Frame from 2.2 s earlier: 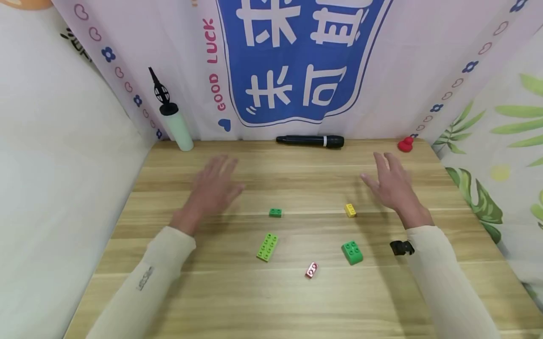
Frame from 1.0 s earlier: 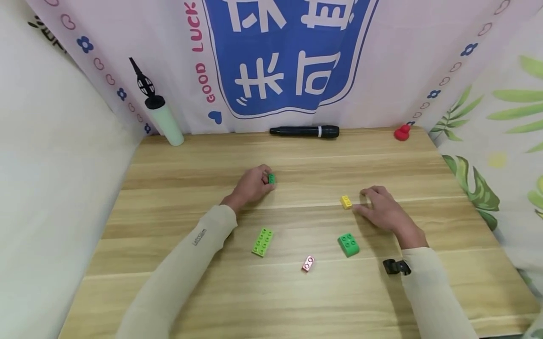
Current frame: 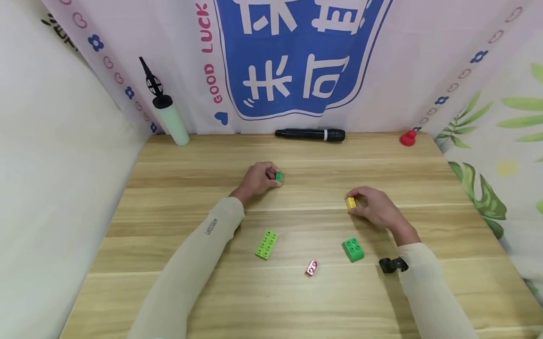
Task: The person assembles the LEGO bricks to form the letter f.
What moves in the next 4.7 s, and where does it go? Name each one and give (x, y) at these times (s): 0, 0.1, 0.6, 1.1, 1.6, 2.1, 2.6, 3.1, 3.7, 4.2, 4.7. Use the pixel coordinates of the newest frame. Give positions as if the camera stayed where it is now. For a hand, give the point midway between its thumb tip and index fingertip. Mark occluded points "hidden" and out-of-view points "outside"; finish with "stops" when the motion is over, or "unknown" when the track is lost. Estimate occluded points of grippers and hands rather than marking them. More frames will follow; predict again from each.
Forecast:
small yellow brick: (351, 202) (352, 202) (349, 200) (313, 165) (281, 168) (279, 172) stops
right hand: (340, 203) (340, 204) (339, 200) (303, 167) (273, 170) (270, 175) (270, 176) (271, 177) (267, 195) (256, 243) (255, 247)

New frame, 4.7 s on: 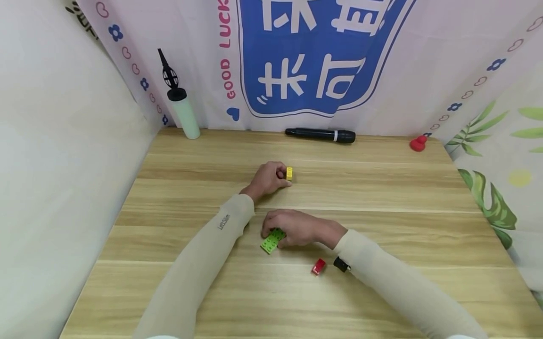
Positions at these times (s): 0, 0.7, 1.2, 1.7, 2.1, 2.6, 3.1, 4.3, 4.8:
long lime green plate: (272, 241) (280, 223) (299, 172) (293, 170) stops
right hand: (264, 243) (270, 224) (290, 174) (283, 172) stops

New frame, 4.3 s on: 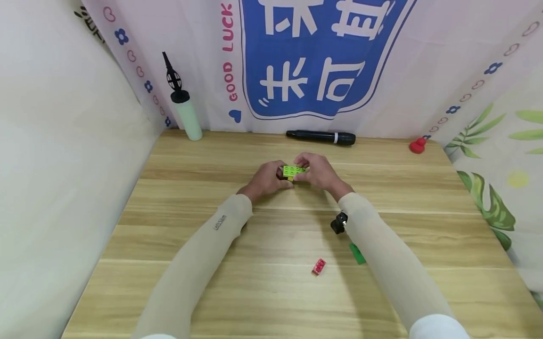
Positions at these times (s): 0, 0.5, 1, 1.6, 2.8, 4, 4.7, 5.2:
small red brick: (318, 266) (318, 266) (318, 266) (318, 266) (318, 266) (321, 252) (316, 260) (324, 219)
right hand: (287, 171) (287, 172) (291, 169) (337, 206) (323, 252) (309, 257) (306, 265) (314, 220)

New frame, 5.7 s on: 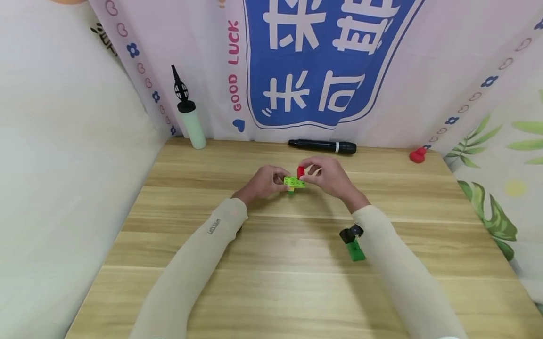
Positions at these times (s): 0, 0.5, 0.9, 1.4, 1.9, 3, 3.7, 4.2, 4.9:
small red brick: (301, 172) (295, 175) stops
large curved green brick: (356, 250) (356, 250) (356, 250) (356, 250) (356, 250) (356, 250) (356, 250) (355, 247) (349, 224)
right hand: (292, 173) (286, 178) (284, 180) (283, 179) (284, 179) (284, 180) (339, 233) (342, 243) (337, 224)

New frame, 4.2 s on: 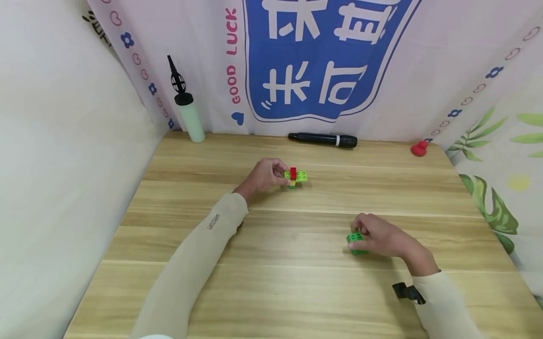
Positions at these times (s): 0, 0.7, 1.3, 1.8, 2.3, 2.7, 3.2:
large curved green brick: (356, 243) (350, 219) (309, 168) (300, 168) (299, 170) (299, 169) (301, 164)
right hand: (342, 238) (338, 219) (298, 167) (288, 169) (287, 170) (288, 171) (299, 177)

